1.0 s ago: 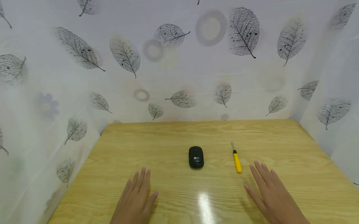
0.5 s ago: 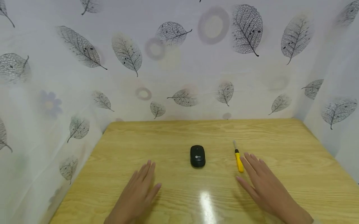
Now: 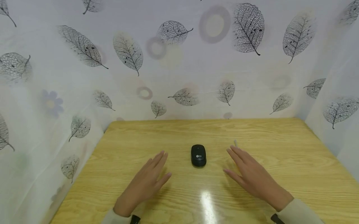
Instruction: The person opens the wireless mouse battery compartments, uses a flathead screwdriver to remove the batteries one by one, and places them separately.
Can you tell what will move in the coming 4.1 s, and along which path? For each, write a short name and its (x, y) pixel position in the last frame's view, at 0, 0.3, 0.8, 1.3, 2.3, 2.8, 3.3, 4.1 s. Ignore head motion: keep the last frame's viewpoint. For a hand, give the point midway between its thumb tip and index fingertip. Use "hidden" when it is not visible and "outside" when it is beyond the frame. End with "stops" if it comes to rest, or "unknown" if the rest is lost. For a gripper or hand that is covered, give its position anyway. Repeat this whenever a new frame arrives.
left hand: (168, 164) (175, 160) (186, 158) (194, 158) (196, 161) stops
right hand: (226, 160) (220, 157) (209, 156) (203, 158) stops

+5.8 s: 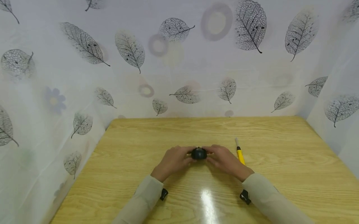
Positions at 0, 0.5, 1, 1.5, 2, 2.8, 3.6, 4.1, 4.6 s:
left hand: (197, 156) (196, 153) (197, 153) (198, 148) (197, 145) stops
right hand: (204, 155) (204, 153) (204, 151) (204, 149) stops

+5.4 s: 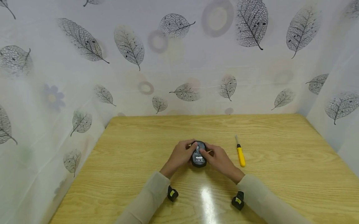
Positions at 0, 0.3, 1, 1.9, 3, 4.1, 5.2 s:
black battery cover: (200, 144) (200, 144) (200, 144) (200, 144) (200, 143) (198, 141) (205, 137)
left hand: (198, 142) (198, 142) (197, 142) (197, 141) (198, 148) (197, 149) (194, 150)
right hand: (201, 146) (200, 146) (200, 146) (200, 146) (201, 145) (201, 142) (207, 137)

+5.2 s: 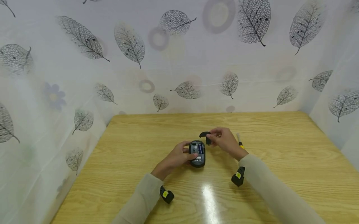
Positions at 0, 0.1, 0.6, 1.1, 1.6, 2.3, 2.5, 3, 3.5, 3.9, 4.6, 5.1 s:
right hand: (208, 135) (208, 136) (209, 137) (210, 138) (210, 138) (211, 137) (213, 135) (224, 134) (236, 139) (240, 145) (241, 152) (242, 155)

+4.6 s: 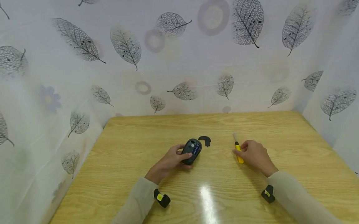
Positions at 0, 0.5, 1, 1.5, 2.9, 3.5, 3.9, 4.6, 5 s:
yellow-handled screwdriver: (238, 149) (238, 148) (238, 148) (238, 145) (234, 139) (231, 137) (229, 137) (224, 138) (221, 139)
right hand: (238, 151) (238, 154) (241, 155) (242, 153) (239, 143) (236, 139) (234, 137) (230, 138) (226, 139)

